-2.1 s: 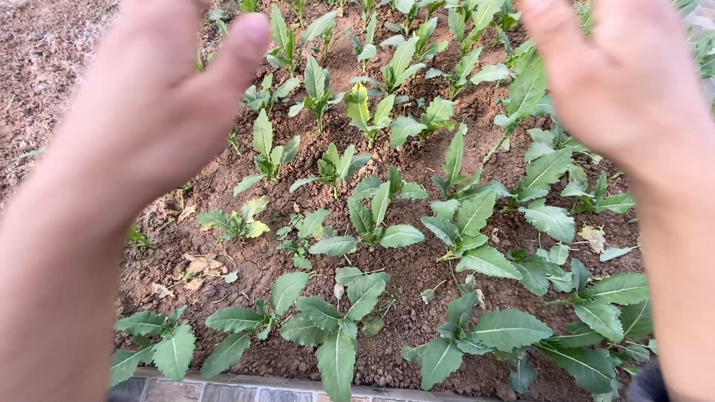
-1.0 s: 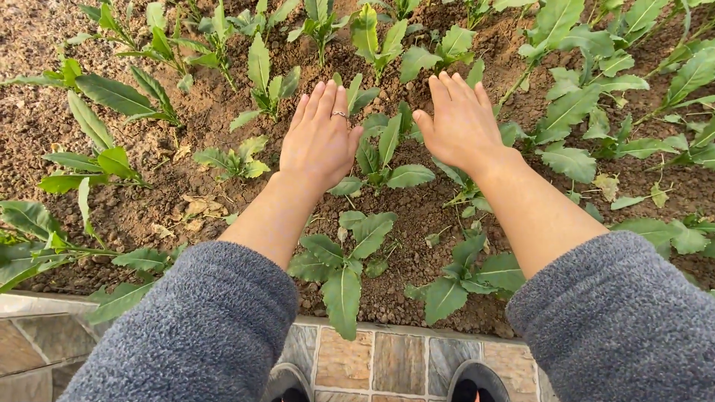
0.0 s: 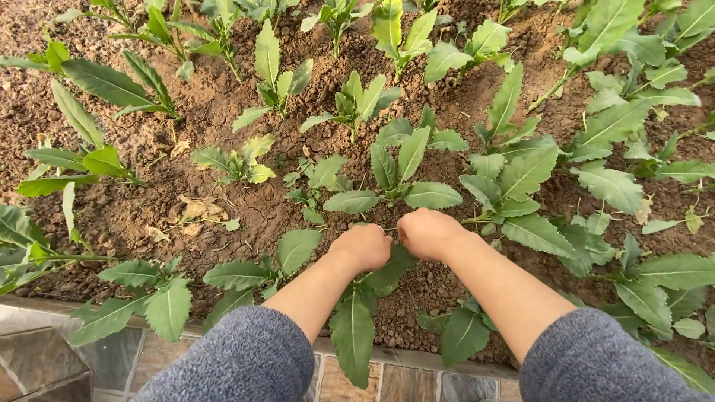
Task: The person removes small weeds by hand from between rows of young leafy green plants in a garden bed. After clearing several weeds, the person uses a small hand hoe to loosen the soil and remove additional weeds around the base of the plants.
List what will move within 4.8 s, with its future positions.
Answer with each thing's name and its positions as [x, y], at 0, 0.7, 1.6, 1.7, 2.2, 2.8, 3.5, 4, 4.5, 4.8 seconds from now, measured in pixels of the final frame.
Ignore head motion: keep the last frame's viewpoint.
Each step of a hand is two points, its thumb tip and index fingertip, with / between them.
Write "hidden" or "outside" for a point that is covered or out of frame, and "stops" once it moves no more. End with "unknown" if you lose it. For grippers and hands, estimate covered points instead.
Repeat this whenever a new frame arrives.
left hand: [389, 236]/[378, 246] [360, 294]/[359, 290] [339, 233]/[342, 240] [335, 232]/[338, 238] [320, 229]/[322, 225] [370, 233]/[363, 240] [395, 222]/[377, 222] [389, 272]/[379, 287] [359, 297]/[362, 287] [353, 301]/[357, 290]
right hand: [405, 243]/[405, 244] [380, 281]/[377, 284] [374, 226]/[363, 239] [378, 222]/[366, 237] [377, 198]/[353, 181] [478, 222]/[456, 240] [438, 239]/[442, 242] [378, 246]/[381, 241] [365, 237]/[367, 228] [365, 237]/[369, 241]

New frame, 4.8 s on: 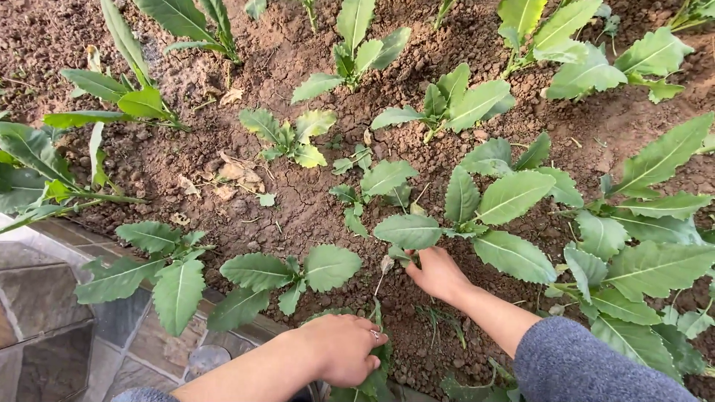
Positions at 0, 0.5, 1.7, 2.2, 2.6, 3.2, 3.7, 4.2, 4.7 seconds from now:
bunch of small weeds and leaf scraps: [410, 257] [401, 259] [391, 261] [389, 214] [398, 228] [414, 254] [431, 282] hidden hidden
left hand: [379, 360]/[387, 336] [376, 357]/[384, 331] [380, 354]/[386, 332] [383, 355]/[387, 335] [366, 350]/[381, 339] [395, 341]/[395, 316] [415, 267]/[419, 217] [411, 305]/[432, 260] [407, 302]/[422, 258]
right hand: [410, 266]/[413, 273] [394, 266]/[395, 254] [390, 268]/[386, 264] [393, 221]/[389, 210] [388, 199]/[405, 194] [414, 256]/[407, 259] [420, 288]/[421, 288] [419, 204]/[415, 212] [414, 213]/[414, 210]

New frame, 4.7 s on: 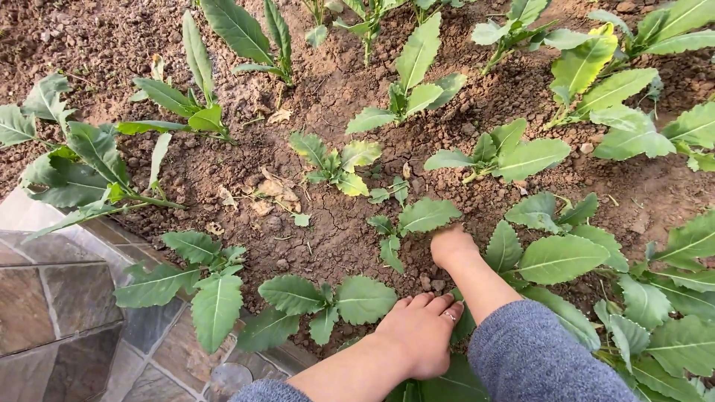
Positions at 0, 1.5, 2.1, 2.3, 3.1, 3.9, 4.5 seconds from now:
bunch of small weeds and leaf scraps: hidden outside [542, 365] [537, 365] [549, 388] stops
left hand: [446, 349]/[460, 303] [511, 384]/[506, 370] [510, 383]/[491, 373] [509, 390]/[488, 379] outside [564, 389]/[561, 393] [523, 358]/[529, 360]
right hand: [444, 251]/[443, 247] outside [553, 368]/[549, 356] outside/[525, 353] [547, 398]/[551, 373] [569, 361]/[548, 376] [556, 383]/[539, 381]

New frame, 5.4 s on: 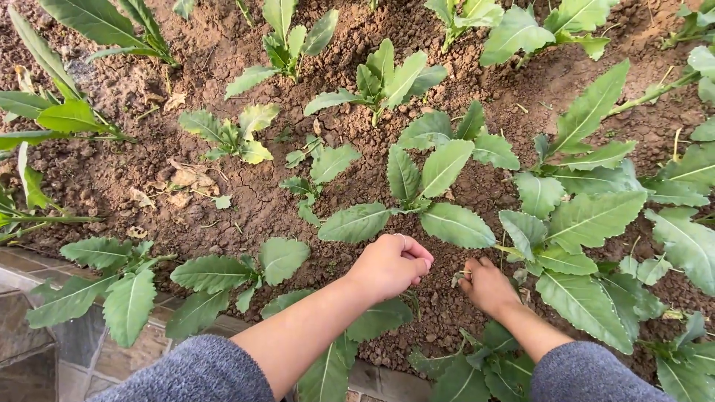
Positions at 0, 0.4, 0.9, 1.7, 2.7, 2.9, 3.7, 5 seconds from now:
bunch of small weeds and leaf scraps: [463, 276] [479, 274] [483, 281] [516, 280] [507, 285] [518, 286] hidden hidden
left hand: [426, 268]/[429, 266] [429, 271]/[433, 270] [432, 272]/[436, 272] [443, 273]/[446, 273] [439, 266]/[443, 267] [451, 266]/[454, 266] [551, 333]/[554, 312] [565, 308]/[601, 286]
right hand: [462, 280]/[469, 279] [472, 282]/[474, 277] [484, 288]/[467, 284] [504, 293]/[514, 294] [491, 290]/[498, 282] [513, 291]/[507, 296] [534, 309]/[535, 301] [532, 246]/[535, 243]

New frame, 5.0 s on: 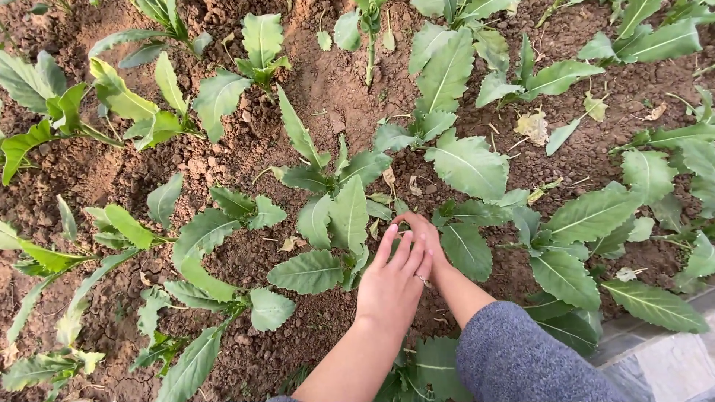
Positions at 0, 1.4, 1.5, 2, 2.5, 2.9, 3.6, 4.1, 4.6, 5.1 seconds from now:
bunch of small weeds and leaf scraps: hidden hidden hidden hidden [370, 205] [385, 192] [395, 239] [402, 223] [403, 202] [408, 190]
left hand: [414, 295]/[429, 250] [354, 306]/[355, 280] [353, 307]/[355, 281] [352, 307]/[354, 279] [353, 305]/[358, 278] [352, 307]/[355, 278] [354, 317]/[357, 279] [355, 326]/[356, 280] [350, 315]/[354, 285] [348, 314]/[352, 283]
right hand: [392, 233]/[393, 228] [386, 198]/[388, 196] [390, 198]/[389, 197] [388, 195]/[386, 189] [362, 212]/[369, 199] [379, 201]/[382, 193] [385, 249]/[397, 231] [396, 227]/[404, 218] [394, 208]/[403, 197] [403, 194]/[410, 184]

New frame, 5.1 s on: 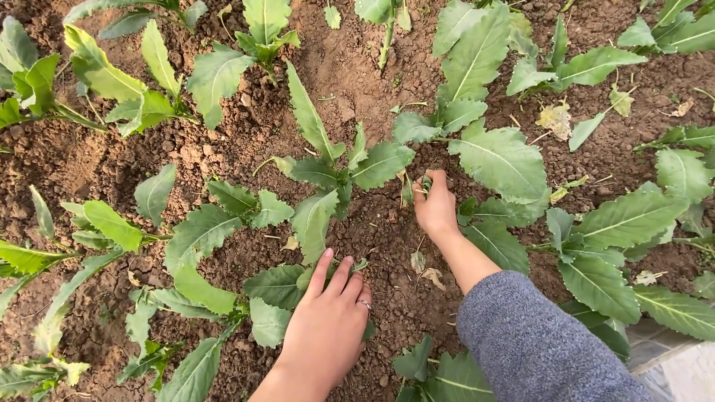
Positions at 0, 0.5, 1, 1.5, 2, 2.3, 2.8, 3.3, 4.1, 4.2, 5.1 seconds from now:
bunch of small weeds and leaf scraps: [422, 185] [420, 198] [419, 212] [417, 226] [418, 258] [436, 248] [430, 277] [449, 280] outside outside outside
left hand: [361, 324]/[364, 289] [361, 321]/[362, 290] [362, 318]/[363, 290] [365, 314]/[366, 285] [366, 314]/[368, 284] [364, 316]/[368, 285] [365, 322]/[369, 288] [397, 345]/[405, 308] [540, 352]/[547, 290] [573, 361]/[584, 294] outside/[687, 188]
right hand: [417, 190]/[424, 179] [401, 183]/[409, 180] [402, 178]/[414, 160] [410, 237]/[409, 225] [436, 266]/[421, 254] [426, 257]/[429, 254] [432, 288]/[429, 275] [437, 287]/[427, 288] outside outside outside

